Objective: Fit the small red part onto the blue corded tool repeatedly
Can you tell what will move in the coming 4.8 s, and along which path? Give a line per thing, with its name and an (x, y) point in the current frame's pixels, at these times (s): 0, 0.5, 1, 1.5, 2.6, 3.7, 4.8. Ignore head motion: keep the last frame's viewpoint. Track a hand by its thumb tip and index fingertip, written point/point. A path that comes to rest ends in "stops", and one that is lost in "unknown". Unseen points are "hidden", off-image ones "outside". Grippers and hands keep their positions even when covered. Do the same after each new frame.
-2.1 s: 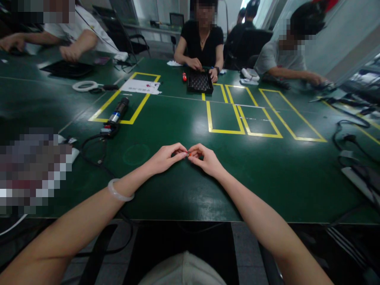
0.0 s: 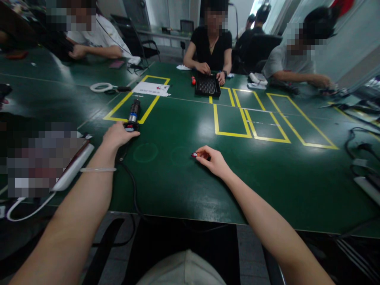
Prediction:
black and blue corded electric screwdriver: (134, 116) (176, 130) (198, 141) (198, 140) (148, 117) (134, 112) (135, 113)
small red part: (194, 155) (195, 154) (196, 154) (196, 155) (139, 130) (129, 118) (197, 154)
left hand: (141, 133)/(128, 128) (177, 148)/(169, 136) (194, 161)/(189, 149) (198, 157)/(190, 147) (150, 130)/(138, 124) (136, 121)/(131, 120) (195, 156)/(197, 153)

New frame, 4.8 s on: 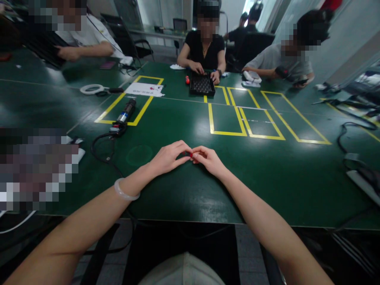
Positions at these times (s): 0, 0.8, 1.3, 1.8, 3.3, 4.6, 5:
black and blue corded electric screwdriver: (124, 116) (124, 116) (124, 116) hidden (192, 142) (183, 135) (148, 122)
small red part: (191, 155) (190, 153) (191, 153) (191, 154) (192, 155) (173, 143) (139, 132)
left hand: (190, 158)/(192, 154) (191, 152)/(187, 158) (133, 128)/(118, 119) unknown

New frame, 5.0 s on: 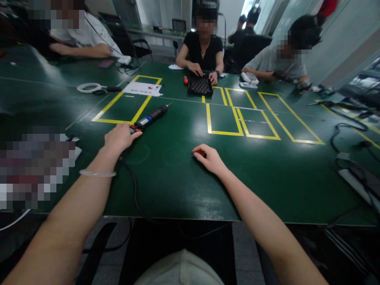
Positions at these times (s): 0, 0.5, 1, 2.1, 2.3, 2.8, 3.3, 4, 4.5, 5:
black and blue corded electric screwdriver: (146, 120) (118, 115) stops
small red part: (137, 131) (114, 126) (112, 125) (142, 125) (148, 126) (187, 158) (190, 154) stops
left hand: (143, 132)/(130, 130) (120, 129)/(106, 122) (117, 126)/(110, 123) (115, 116)/(116, 114) (147, 120)/(151, 116) (188, 158)/(195, 145) (186, 152)/(189, 148) (188, 153)/(185, 153) (180, 143)/(181, 147) (124, 132)/(111, 130)
right hand: (195, 154)/(193, 154) (195, 155)/(193, 154) (194, 155)/(193, 155) (194, 156)/(192, 156) (194, 155)/(192, 154) (188, 161)/(188, 157) (190, 155)/(192, 153) (190, 158)/(190, 151) (189, 158)/(189, 154) (192, 156)/(192, 153)

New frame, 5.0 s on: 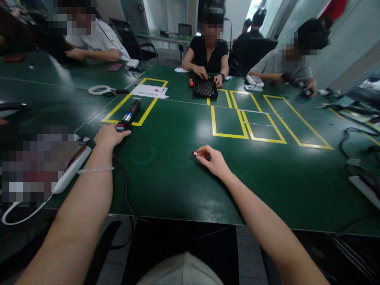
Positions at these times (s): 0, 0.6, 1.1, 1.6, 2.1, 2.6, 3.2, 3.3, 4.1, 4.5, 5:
black and blue corded electric screwdriver: (129, 116) (134, 117) (159, 123) (194, 138) (200, 142) (201, 142) (196, 138) (190, 133) (126, 116) (128, 116) (130, 115)
small red part: (194, 154) (196, 154) (195, 154) (197, 152) (196, 154) (195, 154) (184, 146) (176, 143) (119, 127) (124, 126) (146, 126)
left hand: (131, 132)/(119, 130) (139, 132)/(128, 128) (159, 139)/(152, 133) (187, 156)/(183, 149) (193, 161)/(189, 153) (195, 158)/(188, 152) (184, 149)/(177, 144) (177, 145)/(170, 141) (126, 127)/(109, 124) (129, 130)/(121, 125) (144, 126)/(144, 124)

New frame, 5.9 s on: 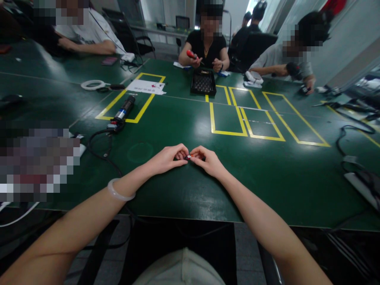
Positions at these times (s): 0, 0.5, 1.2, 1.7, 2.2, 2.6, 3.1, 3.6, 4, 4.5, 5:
black and blue corded electric screwdriver: (122, 113) (122, 113) (122, 113) (122, 113) (120, 112) (136, 117) (187, 132) (199, 139) (198, 140) (196, 138) (163, 124)
small red part: (188, 156) (190, 155) (188, 155) (190, 156) (189, 156) (189, 156) (192, 151) (191, 151) (190, 152) (187, 149) (156, 134)
left hand: (187, 163)/(187, 157) (188, 161)/(189, 155) (188, 158)/(187, 157) (142, 123)/(133, 112) (123, 129)/(112, 127) (137, 133)/(126, 127) (177, 149)/(172, 137) (188, 157)/(184, 147) (192, 156)/(184, 148) (188, 152)/(179, 146) (158, 137)/(147, 133)
right hand: (190, 159)/(191, 157) (191, 157)/(191, 157) (191, 161)/(191, 156) (192, 160)/(193, 156) (191, 160)/(192, 156) (191, 159)/(192, 156) (194, 156)/(195, 152) (193, 155)/(193, 153) (194, 153)/(192, 154) (200, 151)/(197, 149) (201, 152)/(198, 152)

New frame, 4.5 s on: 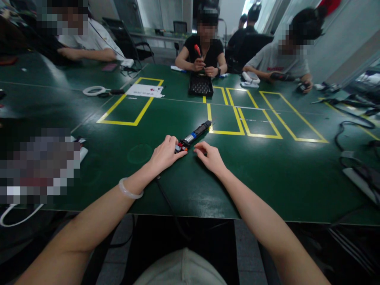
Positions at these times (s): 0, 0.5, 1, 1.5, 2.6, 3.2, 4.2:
black and blue corded electric screwdriver: (191, 138) (160, 125) (127, 117) stops
small red part: (185, 149) (154, 135) (123, 127) (125, 127) (186, 157) (188, 153) (189, 154)
left hand: (185, 152)/(177, 146) (156, 138)/(146, 135) (129, 129)/(113, 127) (128, 131)/(121, 126) (186, 162)/(188, 153) (187, 157)/(185, 158) (131, 129)/(115, 122)
right hand: (197, 151)/(194, 149) (198, 151)/(195, 152) (198, 151)/(195, 152) (197, 152)/(195, 153) (187, 159)/(187, 156) (189, 157)/(188, 154) (191, 158)/(190, 155)

